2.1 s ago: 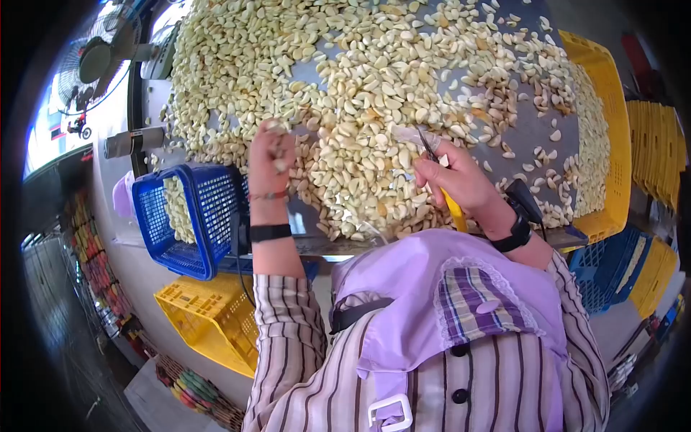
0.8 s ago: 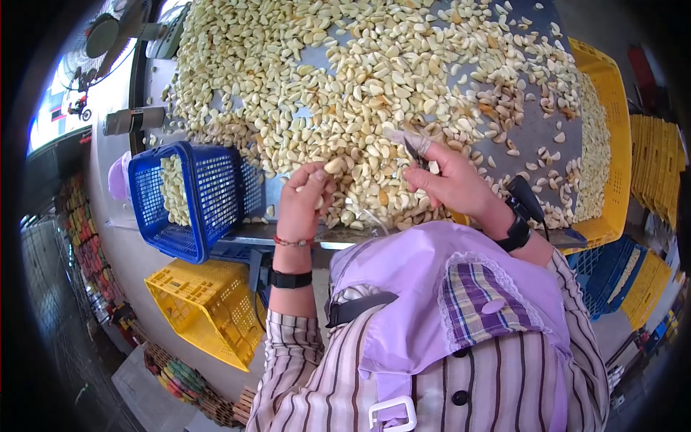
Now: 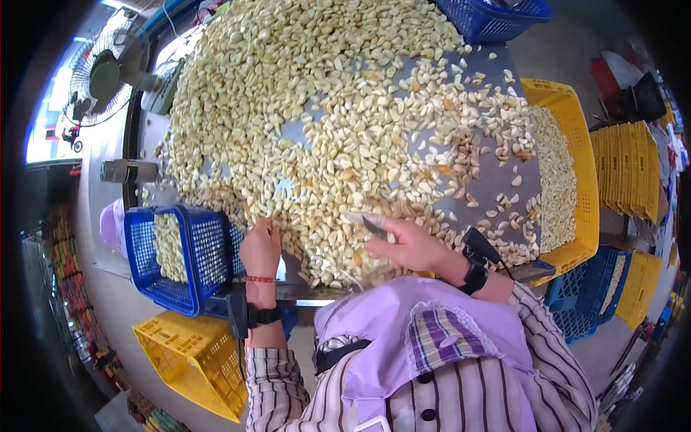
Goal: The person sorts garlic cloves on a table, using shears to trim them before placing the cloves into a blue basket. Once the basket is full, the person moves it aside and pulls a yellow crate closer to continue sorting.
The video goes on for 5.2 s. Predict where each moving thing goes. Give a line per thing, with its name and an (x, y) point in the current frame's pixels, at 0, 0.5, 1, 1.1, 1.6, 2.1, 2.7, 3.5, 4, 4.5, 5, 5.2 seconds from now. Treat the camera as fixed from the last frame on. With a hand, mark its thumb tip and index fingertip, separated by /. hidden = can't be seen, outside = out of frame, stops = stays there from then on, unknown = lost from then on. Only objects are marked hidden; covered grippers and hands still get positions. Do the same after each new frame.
yellow-handled knife: (397, 246) (395, 248) (379, 259) (374, 263) (382, 258) (399, 239) (398, 237) (392, 245) (484, 220) (470, 231) (415, 234) (426, 234)
handful of peeled garlic cloves: hidden hidden (322, 267) (312, 272) (273, 290) hidden hidden hidden hidden hidden hidden hidden
left hand: (274, 227)/(269, 220) (273, 232)/(267, 230) (323, 247)/(328, 245) (327, 245)/(332, 243) (259, 270)/(262, 268) (223, 238)/(207, 225) (289, 254)/(280, 253) (292, 252)/(290, 246) (396, 275)/(404, 269) (379, 280)/(383, 273) (374, 280)/(379, 271) (374, 269)/(376, 264)
right hand: (367, 245)/(359, 219) (367, 254)/(357, 221) (351, 278)/(331, 229) (349, 277)/(329, 222) (355, 253)/(341, 216) (377, 218)/(367, 194) (376, 217)/(367, 198) (367, 241)/(356, 211) (475, 185)/(469, 173) (457, 203)/(452, 190) (388, 227)/(382, 196) (398, 228)/(395, 201)

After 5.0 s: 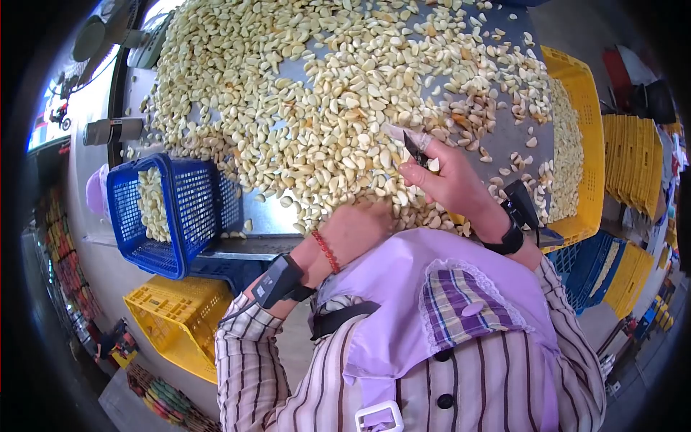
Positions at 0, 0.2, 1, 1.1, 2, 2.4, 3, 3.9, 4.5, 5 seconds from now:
yellow-handled knife: (434, 180) (445, 181) (410, 222) (410, 218) (412, 193) (411, 191) (416, 193) (393, 212) (406, 196) (393, 215)
peeled garlic clove: hidden (381, 219) (372, 199) (370, 212) hidden hidden hidden hidden hidden hidden
peeled garlic clove: hidden hidden hidden hidden hidden hidden hidden hidden (276, 176) (350, 196)
left hand: (380, 232)/(386, 223) (381, 220)/(384, 214) (350, 210)/(356, 200) (351, 221)/(357, 209) (245, 153)/(235, 149) (239, 138)/(229, 145) (237, 157)/(234, 156) (306, 216)/(299, 201) (272, 182)/(271, 183) (340, 212)/(334, 203)
right hand: (405, 170)/(398, 135) (415, 172)/(411, 143) (377, 232)/(356, 171) (380, 224)/(357, 173) (391, 189)/(378, 152) (389, 186)/(378, 153) (390, 180)/(380, 149) (356, 216)/(335, 178) (378, 188)/(366, 153) (356, 226)/(334, 187)

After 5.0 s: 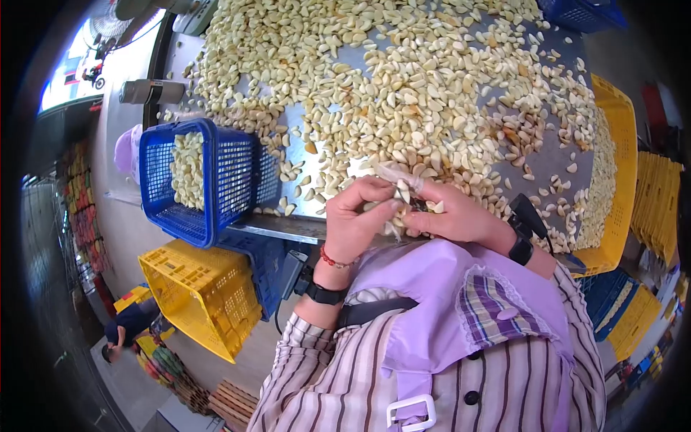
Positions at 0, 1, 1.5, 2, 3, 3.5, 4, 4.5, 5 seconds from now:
yellow-handled knife: (443, 217) (446, 200) (453, 194) (455, 195) (456, 192) (457, 194) (459, 195) (498, 188) (510, 189)
left hand: (391, 205)/(386, 196) (305, 188)/(302, 180) (320, 197)/(317, 190) (300, 168)/(294, 162) (258, 118)/(259, 116) (272, 122)/(263, 119) (152, 182)/(138, 180) (397, 99)/(384, 82) (435, 91)/(431, 83)
right hand: (406, 222)/(388, 180) (424, 183)/(412, 156) (432, 178)/(421, 151) (435, 172)/(424, 147) (438, 171)/(427, 148) (438, 169)/(426, 147) (444, 166)/(433, 149) (494, 148)/(485, 147) (515, 145)/(504, 146)

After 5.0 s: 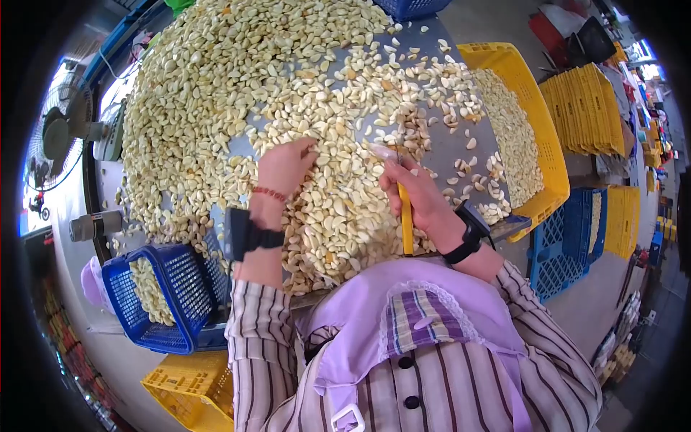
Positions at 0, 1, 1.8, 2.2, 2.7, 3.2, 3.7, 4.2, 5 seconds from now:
yellow-handled knife: (405, 202) (389, 204) (403, 219) (420, 201) (411, 201) (380, 235) (497, 143) (371, 249) (449, 199)
handful of peeled garlic cloves: hidden (335, 178) (316, 203) (281, 214) (242, 227) (209, 239) (256, 251) (327, 239) (331, 224)
left hand: (309, 151)/(305, 145) (330, 187)/(336, 178) (320, 210)/(332, 203) (344, 171)/(340, 161) (342, 215)/(339, 201) (196, 235)/(207, 221) (247, 254)/(253, 246) (314, 249)/(318, 238) (360, 237)/(360, 232)
right hand: (391, 164)/(385, 168) (363, 199)/(363, 151) (376, 197)/(362, 174) (405, 167)/(398, 169) (393, 169)/(387, 168) (358, 245)/(331, 226) (478, 135)/(478, 115) (351, 260)/(325, 215) (433, 166)/(423, 149)

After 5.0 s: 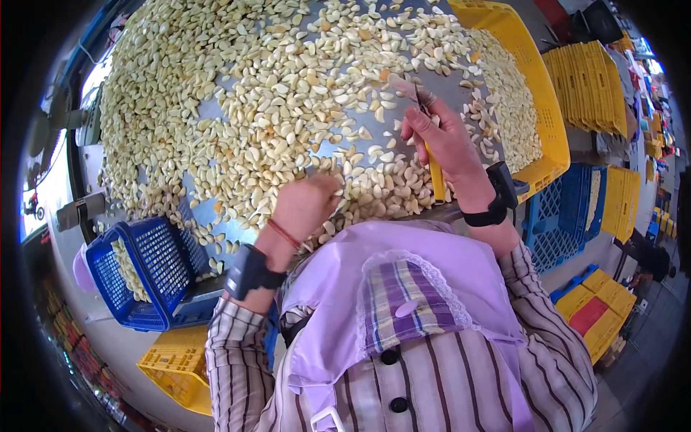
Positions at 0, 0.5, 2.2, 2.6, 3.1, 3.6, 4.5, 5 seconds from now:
yellow-handled knife: (431, 151) (440, 146) (417, 143) (398, 143) (390, 148) (397, 151) (395, 139) (382, 184)
handful of peeled garlic cloves: (292, 182) (295, 171) (258, 189) hidden hidden hidden (308, 191) (201, 208)
left hand: (332, 197)/(331, 191) (313, 165)/(318, 179) (268, 170)/(271, 168) (275, 153)/(268, 148) (268, 151)/(262, 145) (287, 141)/(280, 141) (319, 168)/(327, 174) (186, 192)/(193, 178)
right hand: (410, 111)/(401, 96) (423, 104)/(412, 101) (399, 101)/(393, 103) (374, 105)/(369, 108) (364, 114)/(358, 115) (372, 114)/(367, 118) (367, 99)/(361, 92) (362, 188)/(345, 156)

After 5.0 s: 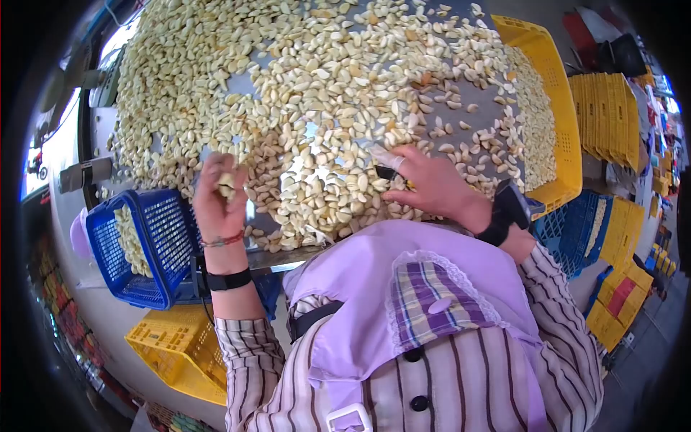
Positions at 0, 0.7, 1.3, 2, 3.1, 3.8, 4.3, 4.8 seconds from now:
yellow-handled knife: (416, 186) (447, 178) (525, 137) hidden (432, 151) (437, 152) (456, 129) (468, 140)
handful of peeled garlic cloves: (226, 186) (256, 168) hidden hidden (340, 120) (244, 154) hidden hidden
left hand: (211, 166)/(221, 152) (225, 161)/(244, 152) (185, 151)/(183, 136) (315, 129)/(334, 117) (338, 120)/(336, 110) (219, 162)/(227, 134) (116, 210)/(90, 213) (316, 120)/(317, 110)
right hand: (395, 188)/(383, 153) (413, 185)/(411, 143) (517, 126)/(520, 98) (392, 110)/(379, 84) (406, 130)/(395, 106) (416, 115)/(399, 110) (460, 81)/(444, 93) (472, 88)/(453, 101)

